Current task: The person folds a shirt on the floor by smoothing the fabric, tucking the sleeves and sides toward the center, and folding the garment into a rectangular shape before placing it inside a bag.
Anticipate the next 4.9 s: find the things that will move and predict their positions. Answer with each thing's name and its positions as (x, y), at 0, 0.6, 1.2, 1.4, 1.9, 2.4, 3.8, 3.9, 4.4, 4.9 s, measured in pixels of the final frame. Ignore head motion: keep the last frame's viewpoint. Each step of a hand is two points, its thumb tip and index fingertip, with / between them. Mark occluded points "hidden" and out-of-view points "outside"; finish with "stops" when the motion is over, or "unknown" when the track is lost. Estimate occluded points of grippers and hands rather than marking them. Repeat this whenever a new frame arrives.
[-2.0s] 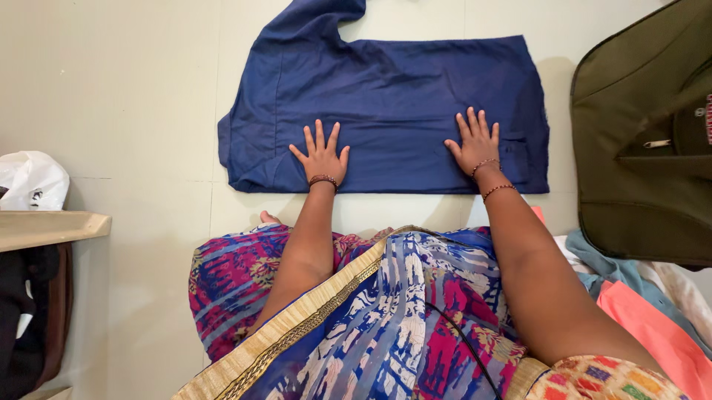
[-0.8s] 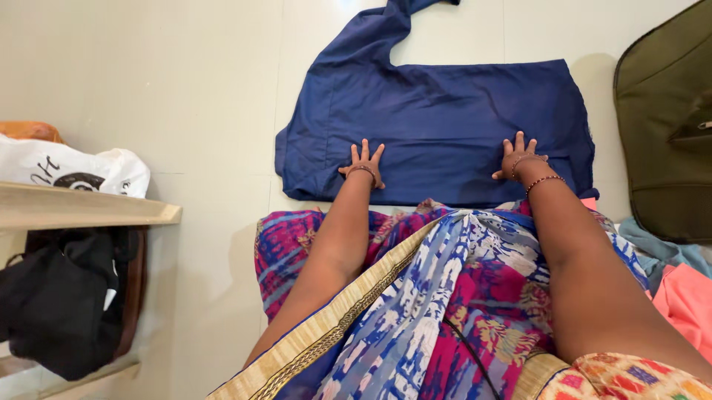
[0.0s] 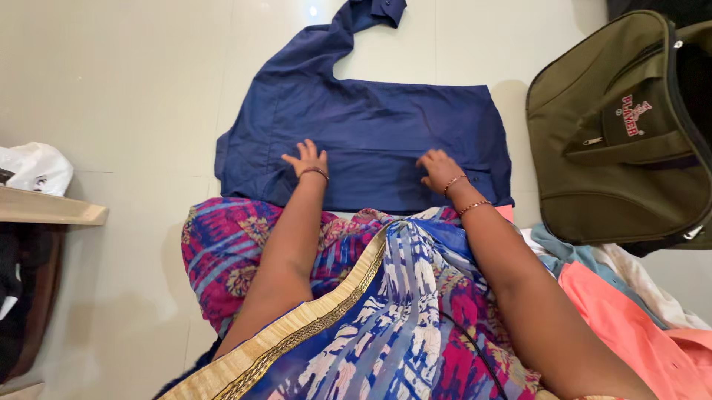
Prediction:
navy blue long-sleeved shirt: (367, 144) (367, 144) (367, 144) (367, 144) (339, 108) (327, 126) (338, 126) (342, 123) (349, 126) (361, 132)
left hand: (322, 168)/(324, 151) (316, 166)/(309, 161) (336, 147)/(324, 134) (346, 156)/(337, 139) (355, 153)/(343, 138) (309, 110)/(288, 94) (251, 73)/(242, 57) (234, 72)/(231, 55) (226, 3)/outside unknown
right hand: (425, 183)/(420, 163) (426, 183)/(425, 176) (448, 153)/(453, 145) (416, 127)/(418, 120) (335, 38)/(340, 40) (324, 138)/(315, 136) (477, 90)/(477, 90) (488, 92)/(488, 92) (478, 88)/(482, 84) (491, 82)/(493, 78)

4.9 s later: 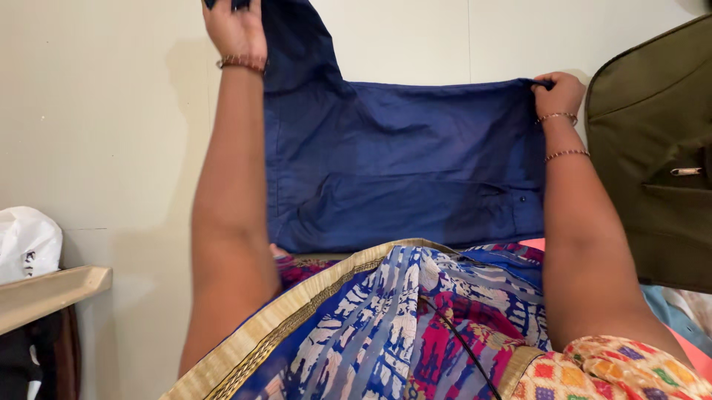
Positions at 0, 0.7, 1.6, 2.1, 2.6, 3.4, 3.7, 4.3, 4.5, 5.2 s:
navy blue long-sleeved shirt: (389, 164) (391, 186) (391, 184) (391, 188) (392, 191) (391, 169) (387, 170) (388, 180) stops
right hand: (536, 87)/(538, 81) (533, 159)/(527, 155) (529, 148)/(537, 133) (522, 178)/(528, 166) (519, 152)/(544, 132) (534, 131)/(560, 104) (532, 165)/(564, 117) (438, 164)/(433, 139) stops

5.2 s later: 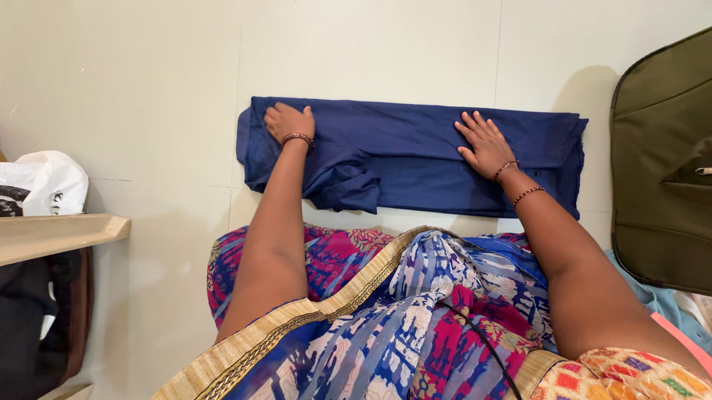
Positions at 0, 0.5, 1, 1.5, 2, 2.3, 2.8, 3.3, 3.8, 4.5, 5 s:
left hand: (304, 109)/(273, 105) (354, 123)/(342, 93) (377, 141)/(382, 114) (371, 140)/(378, 111) (369, 140)/(376, 112) (367, 140)/(374, 112) (366, 139)/(374, 111) (368, 139)/(375, 111) (382, 136)/(382, 106) (348, 128)/(339, 104) (325, 108)/(301, 91)
right hand: (458, 149)/(456, 123) (443, 154)/(445, 118) (484, 143)/(494, 112) (463, 122)/(480, 101) (425, 143)/(430, 110) (521, 143)/(542, 113) (438, 126)/(451, 93) (521, 126)/(540, 99) (423, 140)/(428, 108) (421, 144)/(424, 115) (423, 144)/(426, 116)

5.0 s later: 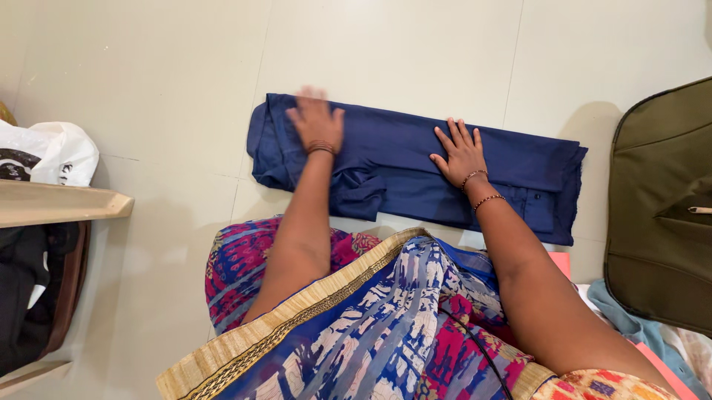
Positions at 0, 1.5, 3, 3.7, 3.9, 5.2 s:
left hand: (338, 111)/(317, 92) (400, 140)/(387, 111) (398, 139)/(387, 110) (397, 137)/(386, 108) (397, 138)/(386, 109) (327, 115)/(306, 95)
right hand: (431, 155)/(437, 128) (424, 150)/(432, 124) (405, 153)/(412, 121) (541, 150)/(578, 133) (492, 142)/(519, 121) (432, 154)/(443, 125)

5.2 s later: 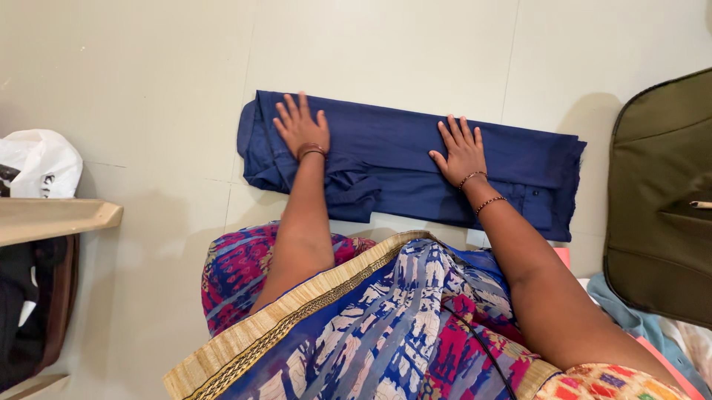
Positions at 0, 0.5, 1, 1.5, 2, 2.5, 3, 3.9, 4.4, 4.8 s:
left hand: (322, 113)/(300, 92) (329, 101)/(306, 82) (423, 150)/(418, 117) (423, 148)/(417, 115) (424, 148)/(419, 115) (386, 151)/(377, 123) (307, 171)/(304, 148) (276, 159)/(295, 143) (291, 143)/(288, 139) (290, 143)/(289, 142)
right hand: (431, 152)/(441, 122) (431, 152)/(441, 122) (427, 150)/(440, 120) (436, 144)/(457, 114) (545, 153)/(585, 138) (477, 154)/(487, 137) (370, 203)/(376, 171) (433, 121)/(438, 119) (520, 160)/(506, 140) (503, 158)/(506, 136)

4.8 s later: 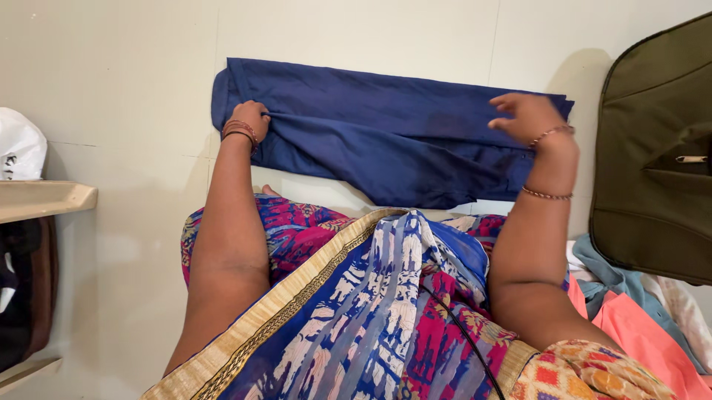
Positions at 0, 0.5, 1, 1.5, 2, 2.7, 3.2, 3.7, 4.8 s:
left hand: (267, 117)/(267, 116) (269, 114)/(268, 113) (270, 112)/(265, 107) (272, 79)/(265, 74) (264, 80)/(256, 78) (257, 64)/(255, 70) (260, 63)/(253, 64) (314, 72)/(297, 48) (255, 51)/(232, 34)
right hand: (489, 126)/(492, 103) (491, 165)/(496, 155) (520, 147)/(528, 142) (561, 122)/(561, 121) (556, 132)/(574, 117) (570, 122)/(574, 114) (559, 132)/(566, 127) (521, 135)/(528, 128) (529, 135)/(537, 126)

